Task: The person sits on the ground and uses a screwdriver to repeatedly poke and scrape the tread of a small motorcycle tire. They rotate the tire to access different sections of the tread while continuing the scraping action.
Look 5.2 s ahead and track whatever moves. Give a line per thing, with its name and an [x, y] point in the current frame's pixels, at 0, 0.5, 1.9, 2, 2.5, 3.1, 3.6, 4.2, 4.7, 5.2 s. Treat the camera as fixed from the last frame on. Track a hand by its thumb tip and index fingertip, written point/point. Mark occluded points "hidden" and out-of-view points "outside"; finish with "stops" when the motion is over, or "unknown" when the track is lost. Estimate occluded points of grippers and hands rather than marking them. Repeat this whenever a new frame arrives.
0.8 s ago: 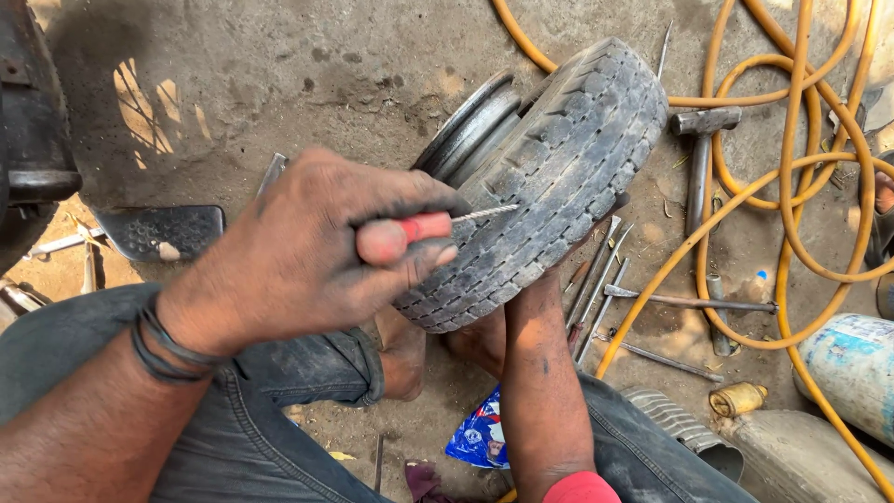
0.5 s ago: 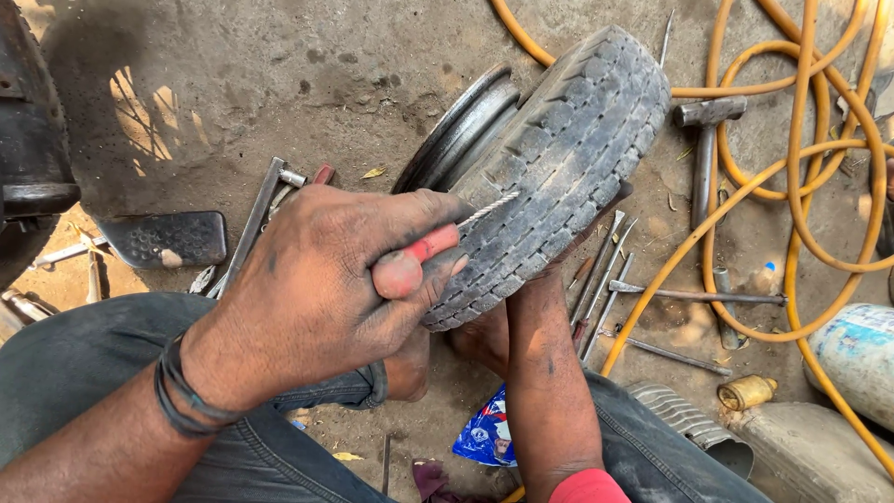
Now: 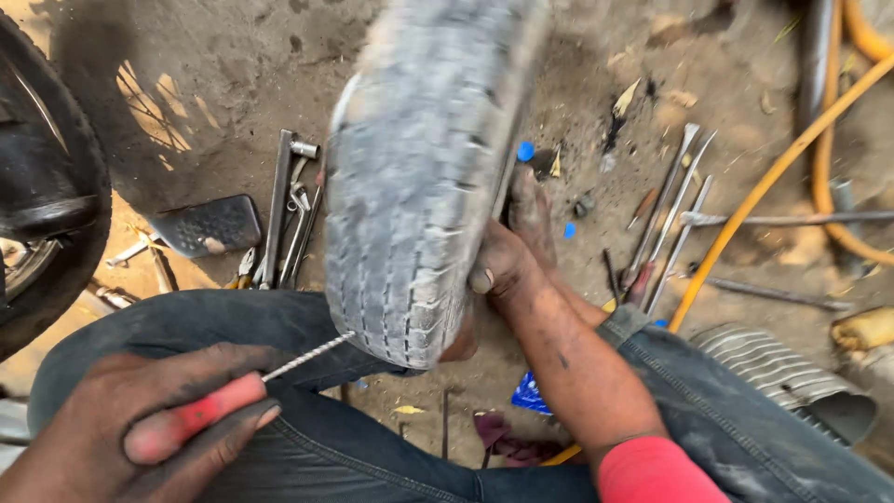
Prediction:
small worn tire on metal rim: [426, 175] [374, 187] [544, 101] [528, 100] [557, 89] [543, 74] [481, 137] [422, 142] stops
red-handled screwdriver: [230, 398] [235, 425] [376, 176] [377, 122] [401, 147] [428, 246] [253, 315] [296, 408] [263, 352] [280, 381]
left hand: [265, 426]/[273, 367] [256, 440]/[248, 385] [392, 226]/[345, 199] [392, 182]/[345, 153] [435, 178]/[405, 150] [439, 265]/[419, 212] [287, 326]/[268, 350] [306, 407]/[271, 378] [299, 361]/[266, 338] [295, 390]/[277, 345]
right hand: [479, 265]/[411, 204] [425, 304]/[362, 256] [626, 156]/[557, 53] [625, 153]/[558, 51] [597, 126]/[625, 71] [625, 139]/[560, 61] [533, 189]/[453, 125] [446, 249]/[381, 206] [446, 253]/[381, 207] [453, 221]/[385, 189]

